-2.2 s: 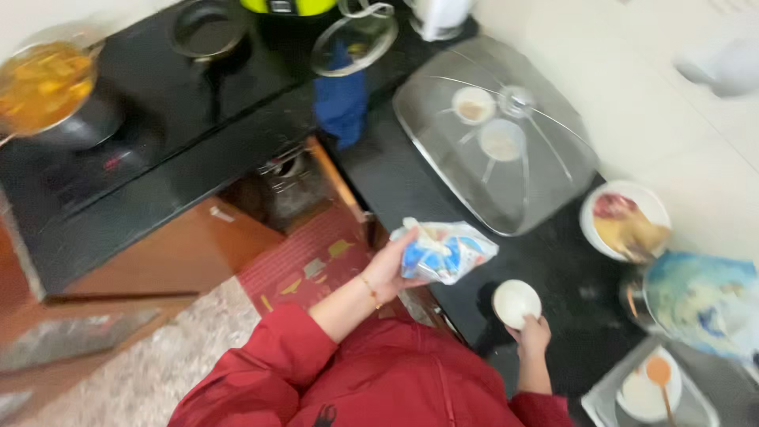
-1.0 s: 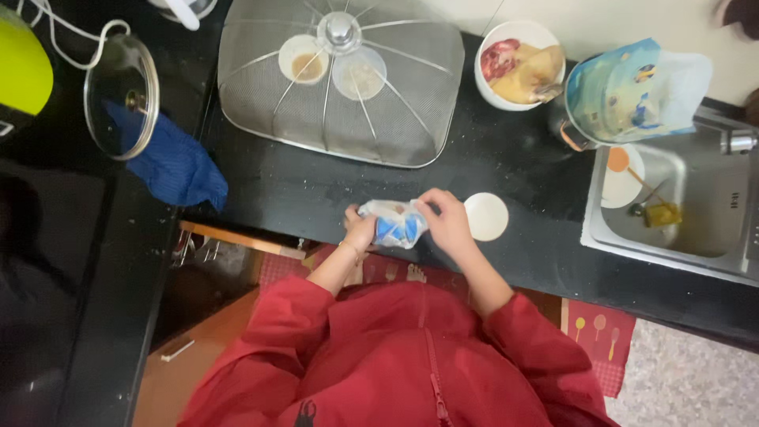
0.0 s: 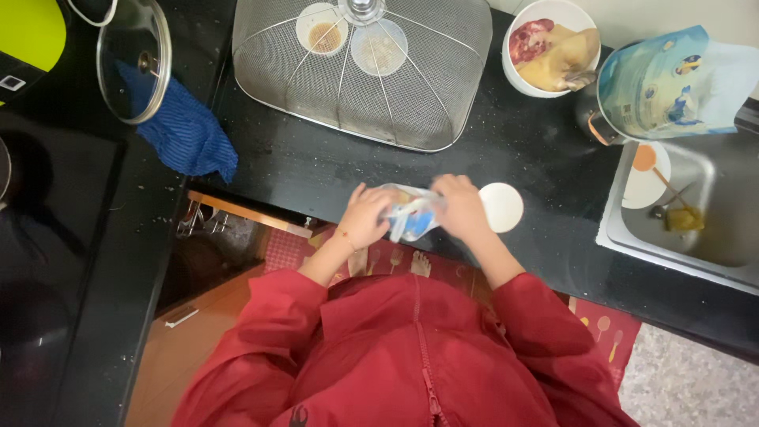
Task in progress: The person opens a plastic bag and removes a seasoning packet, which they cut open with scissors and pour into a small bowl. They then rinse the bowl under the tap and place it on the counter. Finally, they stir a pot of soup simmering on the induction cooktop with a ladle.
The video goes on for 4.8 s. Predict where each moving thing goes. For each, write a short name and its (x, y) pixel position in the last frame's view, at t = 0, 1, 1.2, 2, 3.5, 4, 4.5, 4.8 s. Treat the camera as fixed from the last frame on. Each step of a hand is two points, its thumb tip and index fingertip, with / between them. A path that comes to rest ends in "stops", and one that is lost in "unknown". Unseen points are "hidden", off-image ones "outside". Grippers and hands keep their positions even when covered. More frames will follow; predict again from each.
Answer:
plastic bag of packets: (410, 213) (415, 212) (416, 208) (421, 206) (417, 196) (416, 208) stops
yellow and white seasoning packet: hidden hidden hidden hidden (399, 225) (450, 225) (520, 225) (522, 214)
left hand: (391, 228)/(392, 217) (415, 257)/(400, 254) (418, 269)/(408, 265) (410, 239)/(422, 215) (401, 239)/(409, 225) (434, 247)/(440, 239) (507, 227)/(500, 208) (526, 227)/(504, 216)
right hand: (433, 209)/(435, 200) (439, 242)/(437, 236) (427, 255)/(415, 238) (432, 245)/(440, 247) (406, 241)/(412, 232) (454, 248)/(480, 223) (539, 229)/(537, 203) (543, 207)/(538, 185)

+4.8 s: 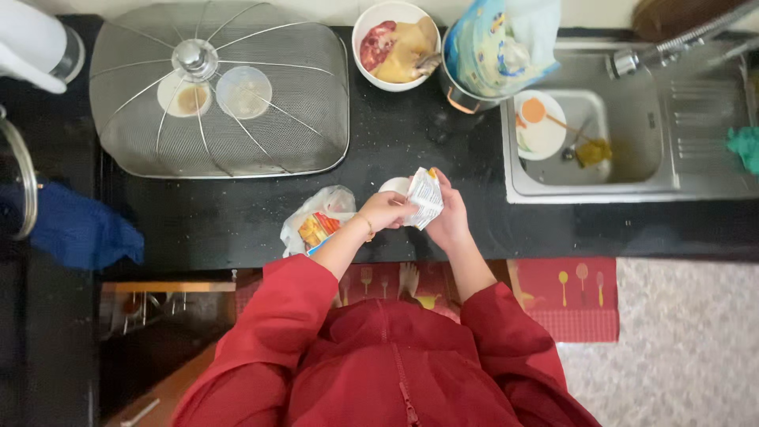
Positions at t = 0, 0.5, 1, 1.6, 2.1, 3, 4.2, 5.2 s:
yellow and white seasoning packet: (425, 198) (419, 186) (412, 190) (406, 194) (403, 186) (395, 184) (404, 185) (409, 187)
left hand: (427, 209)/(413, 205) (421, 188)/(413, 186) (420, 182)/(404, 182) (399, 184)/(400, 187) (378, 186)/(382, 190) (398, 209)/(372, 193) (402, 210)/(384, 193) (389, 208)/(389, 205)
right hand: (439, 186)/(432, 167) (430, 167)/(409, 159) (414, 170)/(407, 173) (406, 180)/(402, 187) (412, 171)/(409, 171) (415, 184)/(405, 178) (433, 184)/(433, 183) (433, 182)/(420, 178)

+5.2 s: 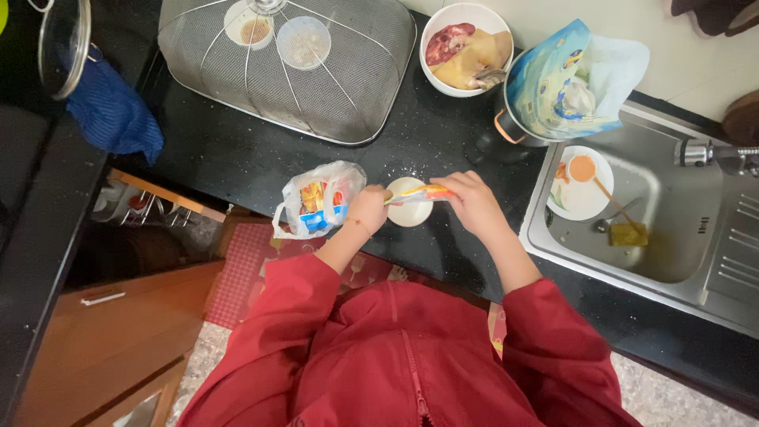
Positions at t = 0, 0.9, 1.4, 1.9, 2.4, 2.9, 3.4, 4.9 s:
yellow and white seasoning packet: (420, 193) (448, 187) (443, 185) (445, 182) (394, 162) (221, 140) (167, 127) (300, 79)
yellow-handled scissors: hidden hidden hidden hidden hidden outside outside (456, 122)
left hand: (395, 206)/(396, 204) (407, 178)/(408, 172) (434, 235)/(421, 151) (464, 240)/(429, 131) (423, 205)/(371, 109) (253, 179)/(200, 106) (181, 153)/(156, 99) (335, 137)/(269, 30)
right hand: (444, 196)/(432, 188) (467, 204)/(460, 205) (440, 210)/(424, 206) (436, 210)/(427, 213) (467, 182)/(458, 187) outside outside (446, 147)/(464, 143)

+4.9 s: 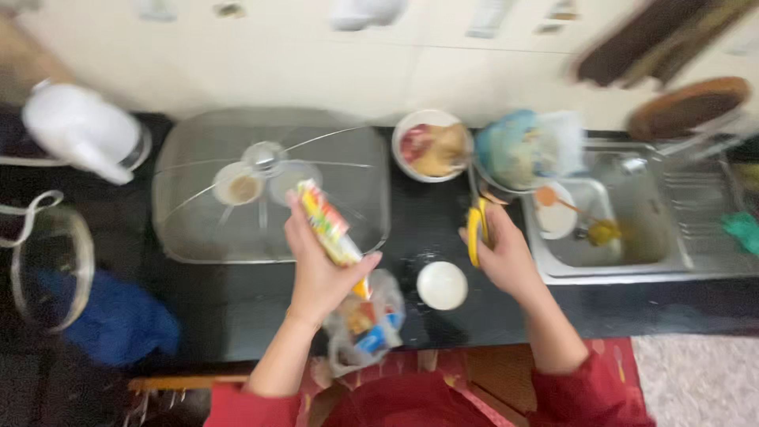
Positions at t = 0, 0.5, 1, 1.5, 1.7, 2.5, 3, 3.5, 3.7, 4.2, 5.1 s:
yellow and white seasoning packet: (331, 232) (529, 147) (533, 145) (525, 149) (527, 152) (527, 156) (526, 153) (528, 211) (521, 230) (477, 253) (444, 276)
yellow-handled scissors: (477, 221) (610, 219) (640, 189) (643, 173) (640, 170) (662, 167) (689, 169) (565, 277) (562, 284) (609, 321) (609, 321)
left hand: (378, 269)/(290, 202) (546, 187)/(514, 125) (541, 181)/(522, 126) (529, 186)/(520, 128) (529, 190)/(523, 130) (530, 197)/(524, 137) (533, 193)/(524, 132) (558, 256)/(518, 180) (549, 278)/(511, 199) (502, 311)/(465, 232) (428, 296)/(424, 296)
right hand: (463, 237)/(476, 228) (550, 220)/(541, 224) (557, 191)/(553, 210) (552, 182)/(547, 200) (543, 176)/(543, 198) (543, 170)/(541, 193) (552, 171)/(544, 193) (519, 289)/(527, 276) (516, 287)/(527, 278) (489, 255)/(479, 235) (474, 269)/(451, 266)

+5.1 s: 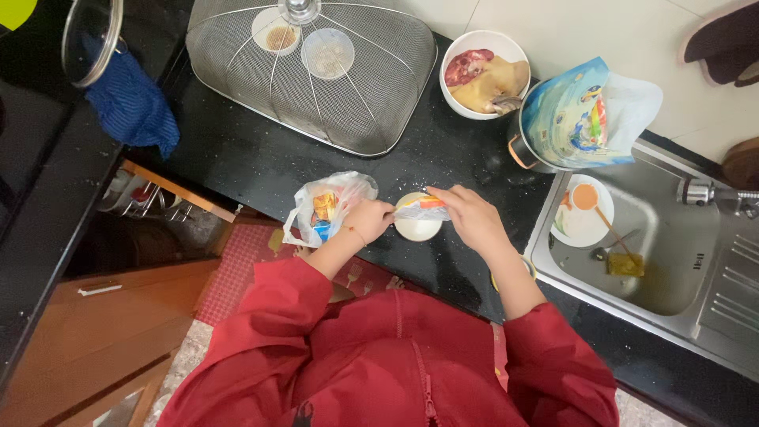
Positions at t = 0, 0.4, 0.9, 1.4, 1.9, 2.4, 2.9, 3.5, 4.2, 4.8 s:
yellow and white seasoning packet: (422, 208) (423, 208) (426, 217) (433, 206) (427, 204) (425, 210) (423, 210) (433, 223) (437, 217) (429, 222)
left hand: (400, 220)/(398, 220) (397, 218)/(400, 204) (417, 222)/(417, 202) (412, 215)/(419, 210) (409, 217)/(412, 209) (410, 224)/(414, 215) (411, 224)/(410, 214) (419, 221)/(424, 216) (401, 217)/(400, 185) (420, 219)/(423, 213)
right hand: (451, 210)/(430, 197) (456, 213)/(436, 196) (458, 223)/(443, 206) (446, 220)/(447, 209) (435, 220)/(440, 209) (430, 224)/(437, 210) (438, 220)/(440, 205) (449, 237)/(449, 223) (468, 236)/(461, 233) (445, 232)/(445, 217)

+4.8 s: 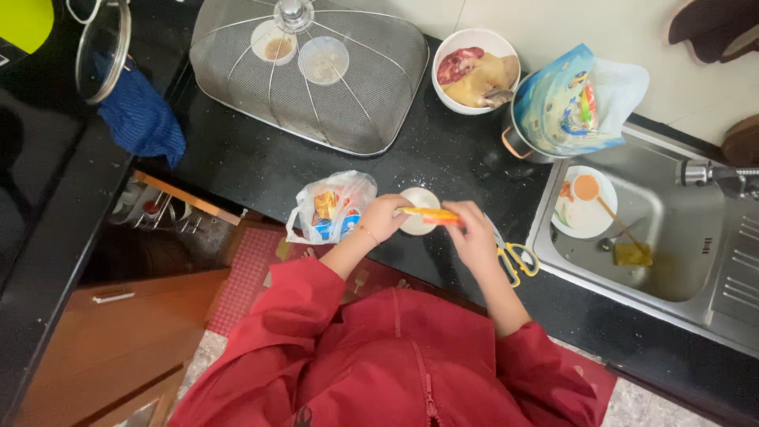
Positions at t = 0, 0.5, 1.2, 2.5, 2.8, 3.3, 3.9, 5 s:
yellow and white seasoning packet: (429, 216) (426, 198) (424, 198) (426, 198) (426, 199) (434, 217) (446, 216) (641, 85)
left hand: (420, 214)/(423, 208) (413, 212)/(406, 204) (408, 212)/(402, 205) (414, 212)/(404, 203) (412, 211)/(402, 202) (422, 224)/(416, 197) (408, 226)/(391, 188) (404, 208)/(402, 194)
right hand: (445, 225)/(443, 210) (443, 219)/(458, 198) (443, 215)/(460, 192) (434, 227)/(442, 204) (434, 225)/(444, 206) (457, 221)/(452, 215) (475, 227)/(467, 225) (678, 99)/(674, 101)

